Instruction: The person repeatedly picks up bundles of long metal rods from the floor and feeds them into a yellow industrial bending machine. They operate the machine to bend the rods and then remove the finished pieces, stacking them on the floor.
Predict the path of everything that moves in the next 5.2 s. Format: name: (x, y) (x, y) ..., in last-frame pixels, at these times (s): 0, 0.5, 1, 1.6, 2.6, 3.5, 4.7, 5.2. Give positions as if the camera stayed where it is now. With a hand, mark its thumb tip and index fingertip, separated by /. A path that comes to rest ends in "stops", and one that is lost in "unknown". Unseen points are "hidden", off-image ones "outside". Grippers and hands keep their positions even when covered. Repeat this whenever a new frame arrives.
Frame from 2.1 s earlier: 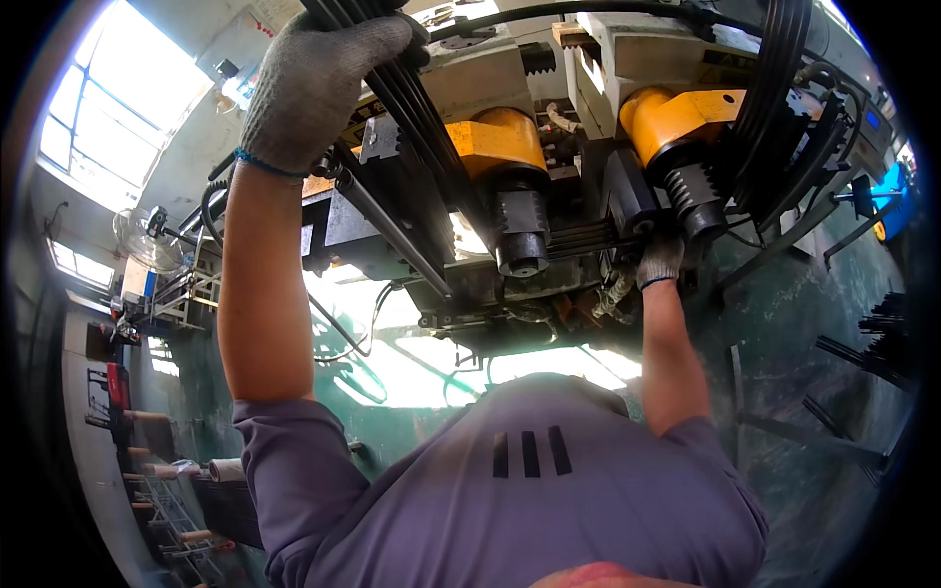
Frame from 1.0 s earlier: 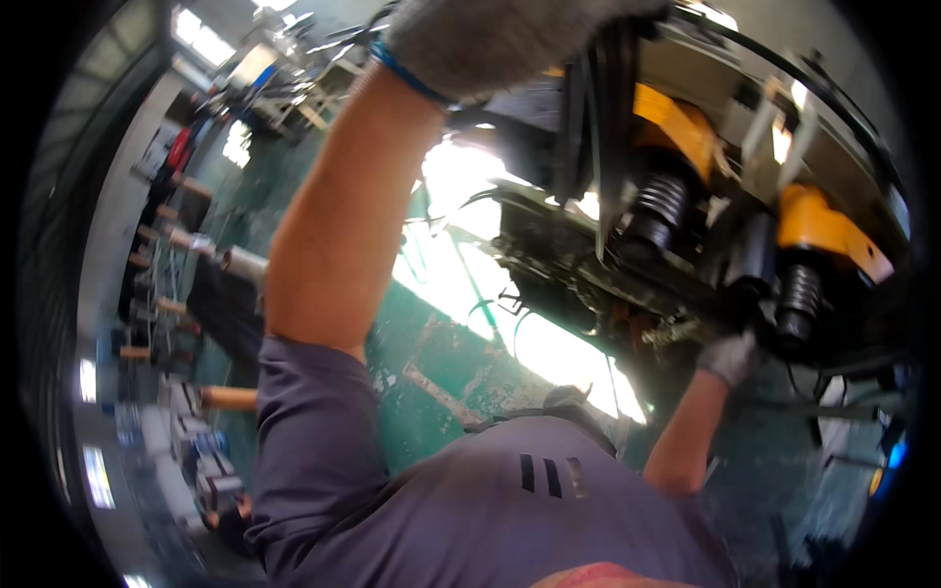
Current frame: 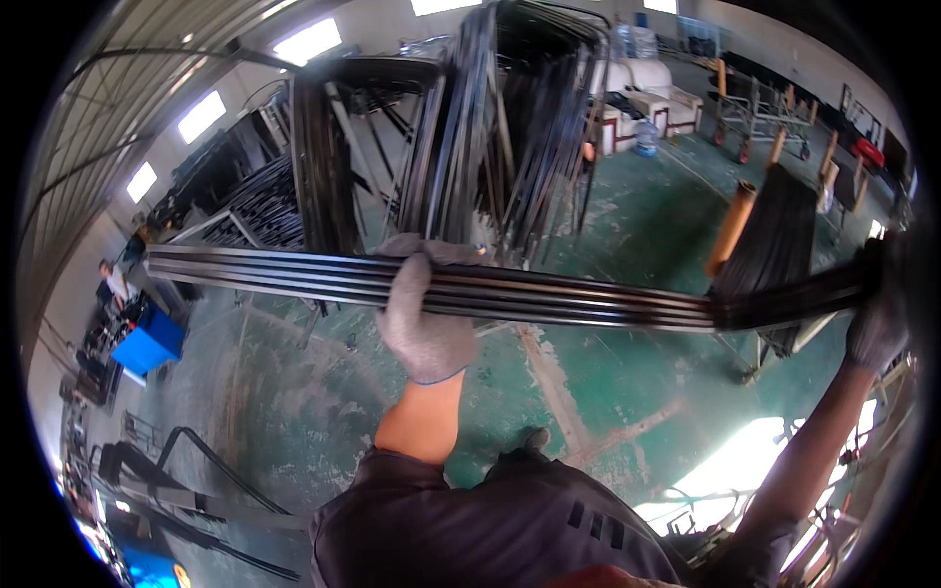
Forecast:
bundle of black metal rods: (816, 294) (423, 41) (426, 172) hidden hidden hidden hidden hidden
bundle of black metal rods: hidden hidden hidden hidden (747, 264) (759, 266) (764, 312) (785, 442)
left hand: (421, 265)/(417, 245) (287, 262)/(288, 252) (402, 257)/(410, 257) (595, 286)/(598, 289) (689, 217)/(689, 220) (722, 242)/(721, 247) (796, 263)/(795, 265) (840, 375)/(845, 383)
right hand: (889, 268)/(893, 240) outside (400, 97)/(394, 81) (704, 319)/(720, 322) (723, 305)/(730, 318) (740, 306)/(742, 322) (657, 468)/(659, 470) (702, 524)/(702, 529)

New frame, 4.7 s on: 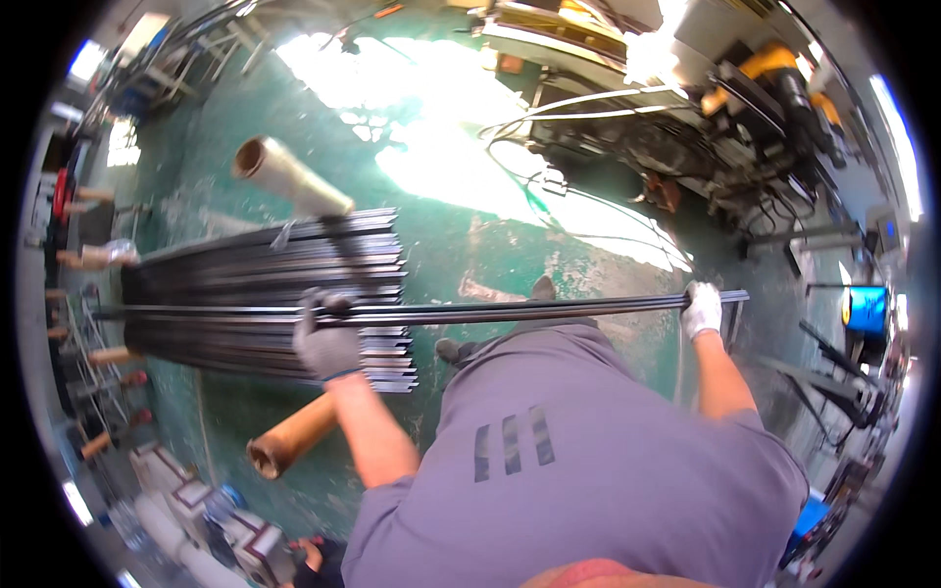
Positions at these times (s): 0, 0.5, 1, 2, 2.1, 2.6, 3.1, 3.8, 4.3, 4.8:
bundle of black metal rods: (448, 313) (652, 185) (746, 120) (751, 103) (750, 105) (751, 104) (742, 107) (737, 101) (731, 82) (740, 81)
left hand: (305, 297)/(314, 298) (574, 119)/(574, 101) outside (626, 19)/(632, 18) (612, 13)/(617, 12) (672, 35)/(672, 36) (662, 33)/(666, 35) outside outside outside
right hand: (691, 301)/(691, 297) (707, 219)/(707, 214) (796, 180)/(795, 174) (776, 132)/(774, 124) (776, 132)/(774, 124) (786, 150)/(779, 143) (781, 178)/(773, 176) (737, 206)/(732, 214) (702, 225)/(699, 231) (697, 207)/(694, 210)

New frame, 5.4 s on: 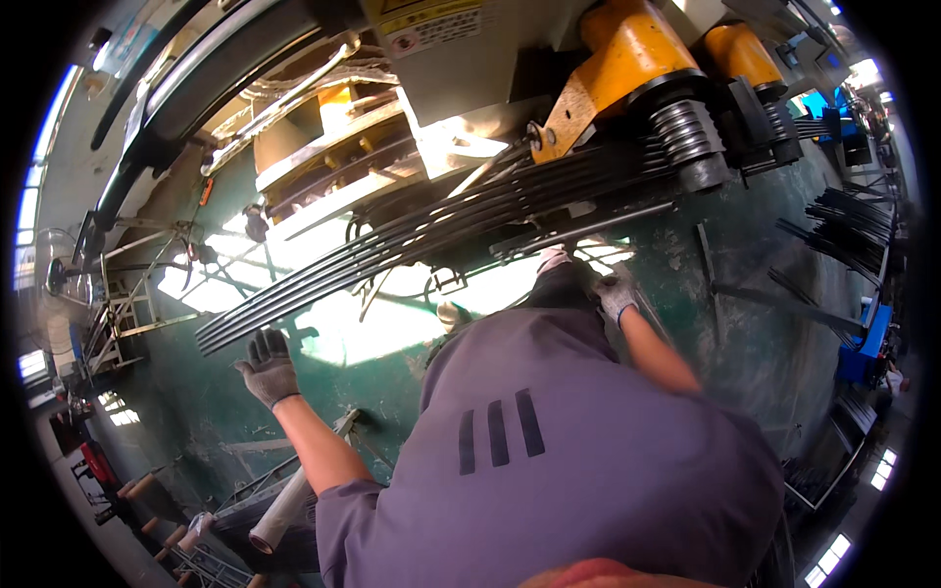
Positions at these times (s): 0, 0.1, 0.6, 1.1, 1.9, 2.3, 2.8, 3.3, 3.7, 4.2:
bundle of black metal rods: (632, 165) (632, 165) (632, 165) (632, 165) (650, 127) (701, 138) (683, 136) (658, 131) stops
left hand: (236, 360)/(251, 339) (300, 335)/(319, 317) (423, 269)/(435, 261) (481, 250)/(469, 246) (442, 230)/(419, 208) (183, 117)/(230, 69) unknown
right hand: (591, 282)/(594, 286) (606, 273)/(610, 279) (640, 243)/(638, 247) (714, 195)/(709, 187) (731, 140)/(719, 130) (727, 133)/(713, 123) (718, 120)/(710, 103) (701, 125)/(705, 102) (706, 124)/(715, 102) (713, 120)/(703, 106)

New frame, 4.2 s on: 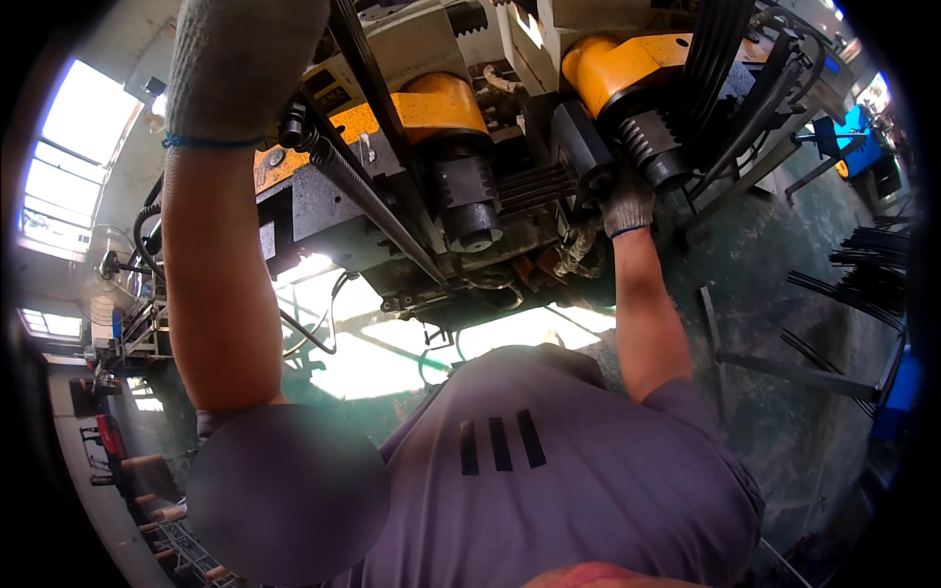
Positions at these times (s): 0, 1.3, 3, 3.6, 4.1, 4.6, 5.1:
bundle of black metal rods: (537, 187) (530, 203) outside outside hidden hidden outside
left hand: outside (312, 1)/outside unknown
right hand: (613, 161)/(608, 148) (601, 175)/(593, 168) (261, 507)/(252, 495) unknown

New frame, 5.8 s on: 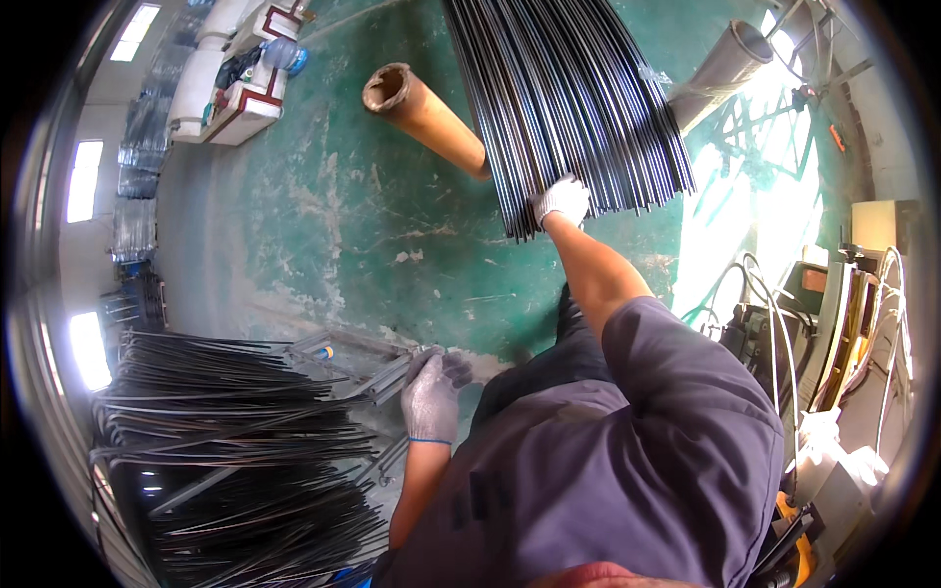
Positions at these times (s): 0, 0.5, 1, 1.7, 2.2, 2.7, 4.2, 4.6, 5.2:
bundle of black metal rods: hidden hidden (532, 85) (573, 210) (673, 334) (772, 483) (776, 538) stops
left hand: (435, 362)/(442, 352) (441, 290)/(446, 282) (456, 223)/(462, 220) (560, 126)/(573, 140) (700, 146)/(708, 151) (858, 414)/(864, 413) (862, 418)/(859, 425) (847, 446)/(844, 452) (840, 465)/(836, 469)
right hand: (534, 196)/(571, 182) (560, 194)/(565, 194) (565, 182)/(564, 189) (613, 470)/(619, 472) (644, 523)/(650, 525) (712, 529)/(714, 527) (749, 571)/(751, 566) (734, 571)/(735, 564) (704, 548)/(702, 541)

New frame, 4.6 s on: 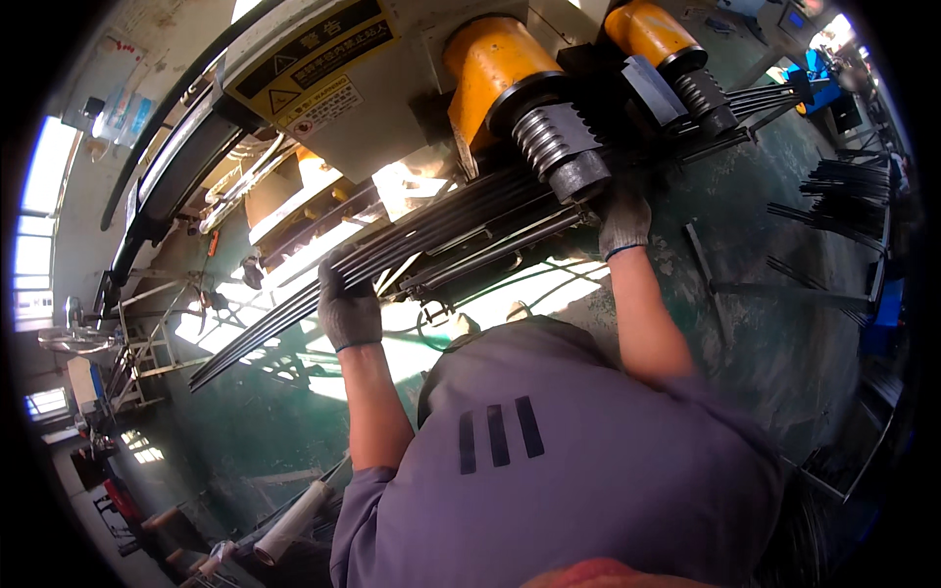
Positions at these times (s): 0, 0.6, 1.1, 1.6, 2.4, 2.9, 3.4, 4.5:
bundle of black metal rods: (515, 191) (505, 194) (485, 198) (457, 216) (600, 200) (600, 200) (600, 200) (554, 132)
left hand: (321, 271)/(330, 258) (338, 262)/(350, 246) (240, 364)/(251, 333) (202, 370)/(211, 351) (243, 387)/(260, 372) (368, 298)/(379, 283) (398, 285)/(388, 271) (235, 209)/(218, 191)
right hand: (617, 173)/(609, 165) (617, 234)/(612, 234) (590, 268)/(596, 270) (569, 335)/(573, 331) (556, 292)/(564, 289) (601, 258)/(598, 255) (625, 234)/(624, 229) (666, 125)/(647, 120)

